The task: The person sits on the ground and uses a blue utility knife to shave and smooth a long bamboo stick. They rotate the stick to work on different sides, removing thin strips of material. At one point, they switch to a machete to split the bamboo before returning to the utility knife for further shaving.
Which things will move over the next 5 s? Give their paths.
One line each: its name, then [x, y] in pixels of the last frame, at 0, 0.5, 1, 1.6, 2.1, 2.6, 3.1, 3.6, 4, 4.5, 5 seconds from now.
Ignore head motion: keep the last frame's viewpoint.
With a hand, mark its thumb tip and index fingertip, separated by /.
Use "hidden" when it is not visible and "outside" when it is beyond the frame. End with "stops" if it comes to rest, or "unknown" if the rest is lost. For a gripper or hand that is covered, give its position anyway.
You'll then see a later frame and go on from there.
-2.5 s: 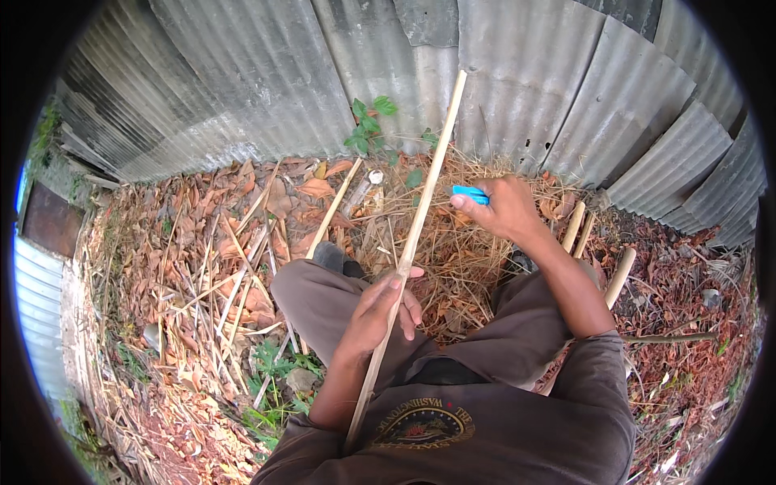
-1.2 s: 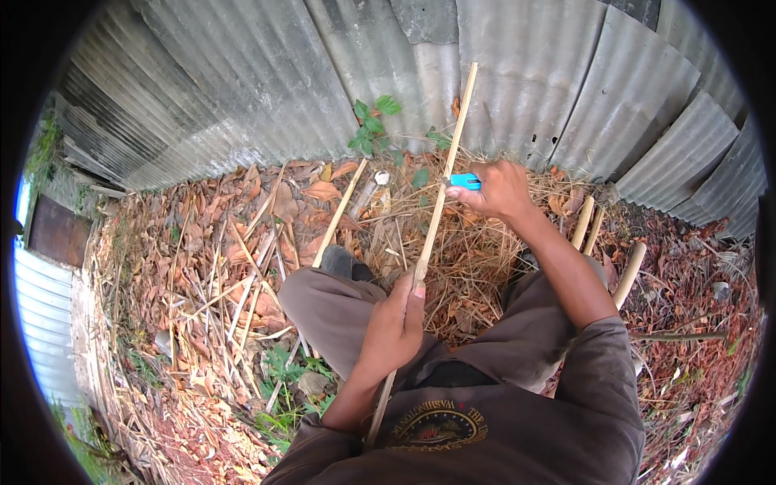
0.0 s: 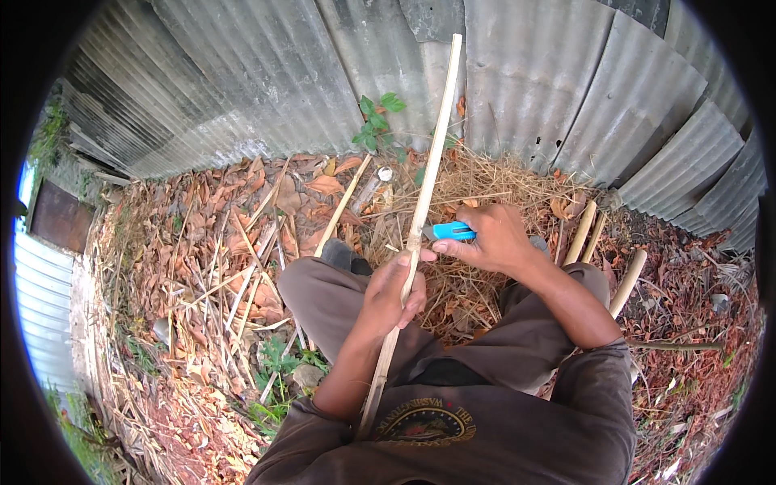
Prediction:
long split bamboo stick: [415, 240] [435, 261] [416, 252] [443, 283] [433, 292] [425, 252] [417, 251] [415, 259] [414, 256] [423, 266] [464, 350]
blue utility knife: [456, 230] [484, 166] [448, 225] [522, 125] [495, 166] [459, 217] [453, 208] [443, 242] [456, 202] [476, 162] [466, 182]
left hand: [402, 257]/[431, 259] [418, 269]/[431, 300] [415, 269]/[421, 292] [438, 298]/[439, 322] [423, 302]/[426, 331] [409, 260]/[420, 289] [404, 264]/[415, 297] [400, 265]/[409, 297] [399, 264]/[411, 297] [411, 277]/[419, 314] [449, 350]/[441, 380]
right hand: [438, 246]/[471, 230] [457, 182]/[491, 184] [428, 246]/[464, 222] [502, 120]/[525, 138] [565, 127]/[574, 155] [439, 235]/[475, 222] [435, 215]/[472, 203] [426, 260]/[464, 244] [438, 217]/[472, 204] [458, 164]/[489, 165] [560, 109]/[572, 137]

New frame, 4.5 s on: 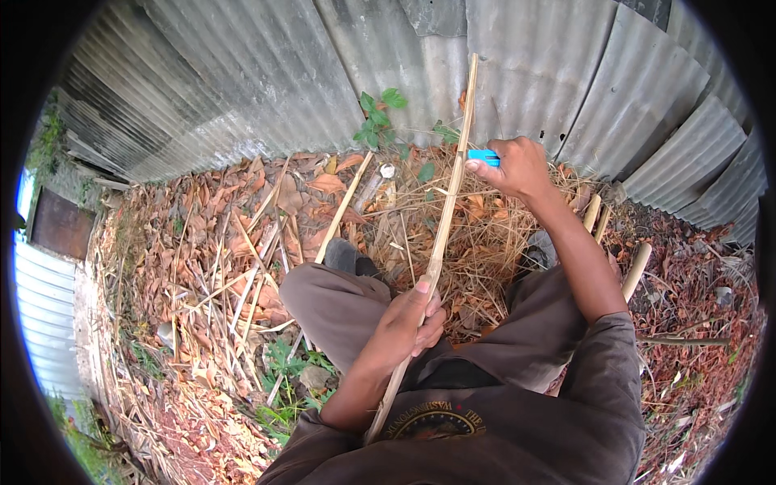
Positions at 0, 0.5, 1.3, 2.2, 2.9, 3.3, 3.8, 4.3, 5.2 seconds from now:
long split bamboo stick: [434, 267] [477, 352] [423, 264] [422, 278] [446, 316] [422, 273] [421, 265] [421, 267] [414, 281]
blue utility knife: [485, 158] [475, 179] [457, 215] [470, 180] [533, 123] [509, 165] [449, 244] [454, 215] [454, 201]
left hand: [423, 279]/[431, 316] [462, 352]/[453, 383] [413, 277]/[422, 308] [410, 288]/[418, 320] [435, 328]/[437, 357] [415, 287]/[423, 314] [410, 271]/[420, 302] [410, 280]/[419, 310] [410, 294]/[414, 321]
right hand: [467, 160]/[497, 161] [567, 104]/[579, 132] [438, 237]/[474, 218] [447, 193]/[483, 192] [515, 110]/[538, 139] [492, 164]/[522, 187] [432, 265]/[469, 242] [441, 219]/[472, 218] [437, 215]/[470, 206]

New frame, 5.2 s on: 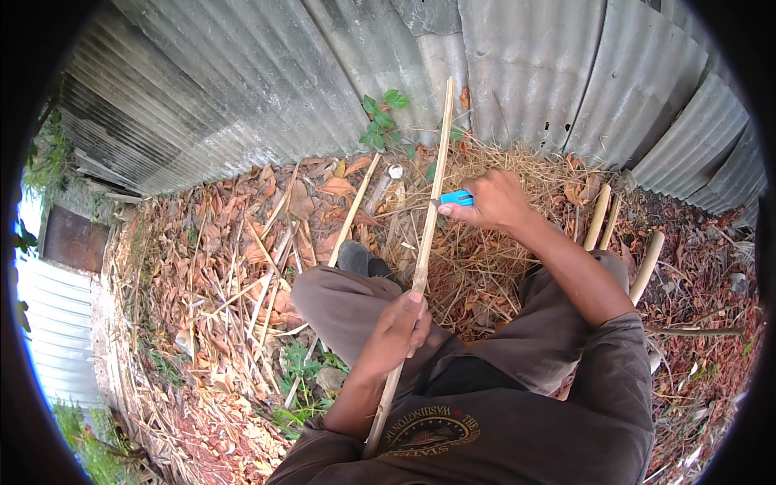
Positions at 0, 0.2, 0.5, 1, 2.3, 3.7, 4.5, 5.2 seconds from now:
long split bamboo stick: [420, 279] [429, 285] [443, 302] [452, 319] [423, 280] [428, 280] [421, 285] [441, 300]
blue utility knife: [458, 198] [479, 155] [515, 123] hidden [471, 180] [519, 147] [470, 181] [517, 113]
left hand: [416, 292]/[422, 319] [422, 297]/[425, 325] [435, 313]/[436, 339] [447, 336]/[452, 357] [421, 294]/[427, 315] [428, 299]/[442, 308] [426, 304]/[431, 315] [448, 329]/[450, 341]
right hand: [441, 213]/[476, 202] [455, 163]/[487, 167] [488, 123]/[518, 143] [575, 107]/[588, 133] [446, 199]/[484, 191] [498, 154]/[525, 167] [446, 201]/[486, 193] [502, 106]/[532, 122]

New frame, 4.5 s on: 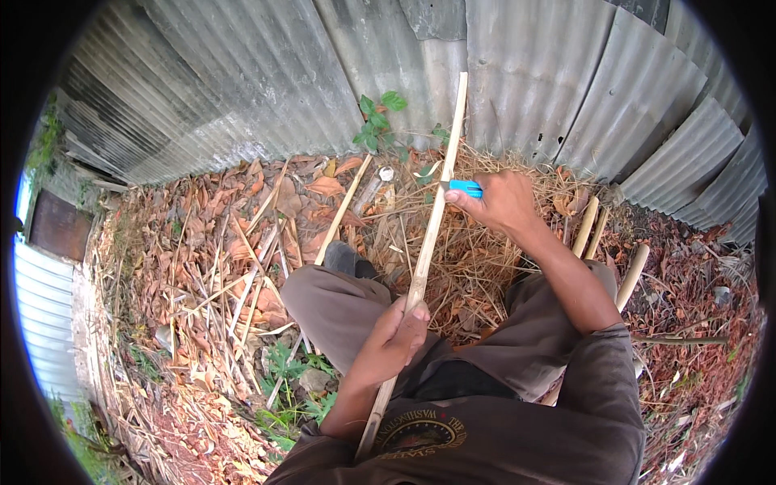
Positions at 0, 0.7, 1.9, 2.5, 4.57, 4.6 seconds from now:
long split bamboo stick: [417, 289] [439, 304] [427, 309] [479, 369] [419, 296] [412, 291]
blue utility knife: [468, 188] [516, 124] [496, 155] hidden [483, 165] [467, 187]
left hand: [422, 308]/[427, 320] [445, 334]/[446, 346] [427, 325]/[433, 341] [468, 384]/[463, 388] [419, 323]/[414, 295] [415, 318]/[409, 292]
right hand: [444, 206]/[481, 201] [503, 116]/[529, 133] [477, 155]/[505, 167] [584, 126]/[586, 151] [462, 175]/[500, 188] [449, 200]/[490, 206]

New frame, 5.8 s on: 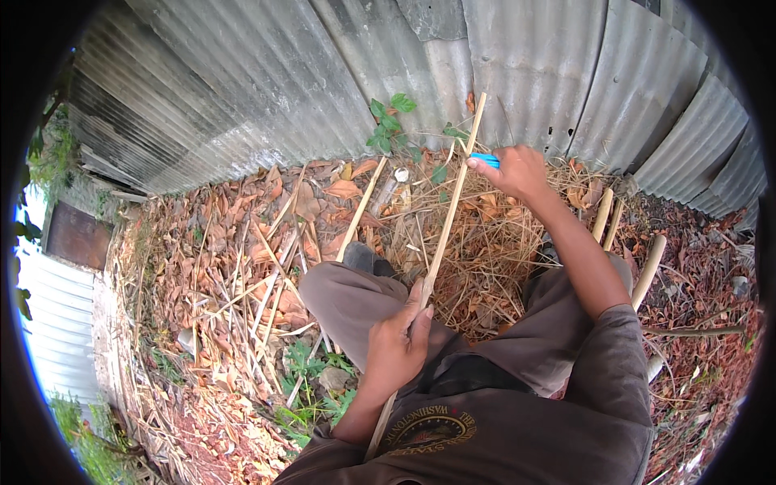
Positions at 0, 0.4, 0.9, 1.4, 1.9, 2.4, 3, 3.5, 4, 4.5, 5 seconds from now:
long split bamboo stick: [428, 286] [451, 341] [297, 152] [378, 184] [434, 230] [452, 207] [449, 197] [446, 222] [414, 194] [364, 180] [372, 157]
blue utility knife: [487, 160] [513, 146] [547, 128] [486, 161] [486, 154] [507, 129] [526, 155] [543, 361] hidden hidden hidden
left hand: [428, 317]/[421, 289] [441, 355]/[442, 324] [308, 152]/[315, 140] [363, 196]/[377, 181] [447, 279]/[456, 261] [458, 220]/[466, 232] [458, 206]/[464, 212] [457, 218]/[459, 196] [403, 188]/[430, 154] [363, 164]/[393, 110] [337, 157]/[406, 160]
right hand: [469, 163]/[504, 169] [571, 111]/[588, 136] [527, 112]/[548, 145] [460, 167]/[476, 176] [461, 150]/[472, 168] [485, 125]/[492, 151] [515, 156]/[535, 164] [540, 358]/[545, 362] [566, 385]/[569, 389] [554, 419]/[563, 421] [574, 409]/[579, 410]

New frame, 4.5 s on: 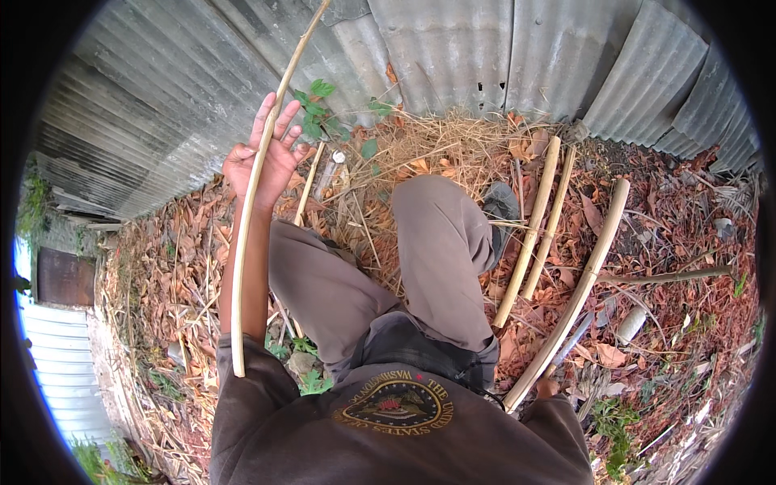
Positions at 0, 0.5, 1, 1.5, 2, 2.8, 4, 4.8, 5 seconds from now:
long split bamboo stick: [258, 164] [274, 142] [284, 169] [236, 138] [228, 127] [277, 169] stops
dark-bladed machete: [566, 348] [576, 345] [591, 351] [647, 213] [383, 147] [379, 209] [392, 227] [398, 144] [407, 224]
left hand: [249, 150]/[280, 97] [246, 149]/[305, 138] [305, 141]/[324, 156] [215, 118]/[239, 137] [202, 104]/[225, 133] [258, 147]/[276, 163] [240, 144]/[261, 158] [248, 140]/[267, 154] [246, 142]/[265, 158]
right hand: [538, 382]/[548, 384] [556, 370]/[563, 372] [565, 367]/[564, 370] [580, 259]/[584, 262] [402, 205]/[410, 212] [397, 249]/[404, 255] [414, 252]/[419, 258] [398, 215]/[405, 222] [415, 252]/[423, 255]

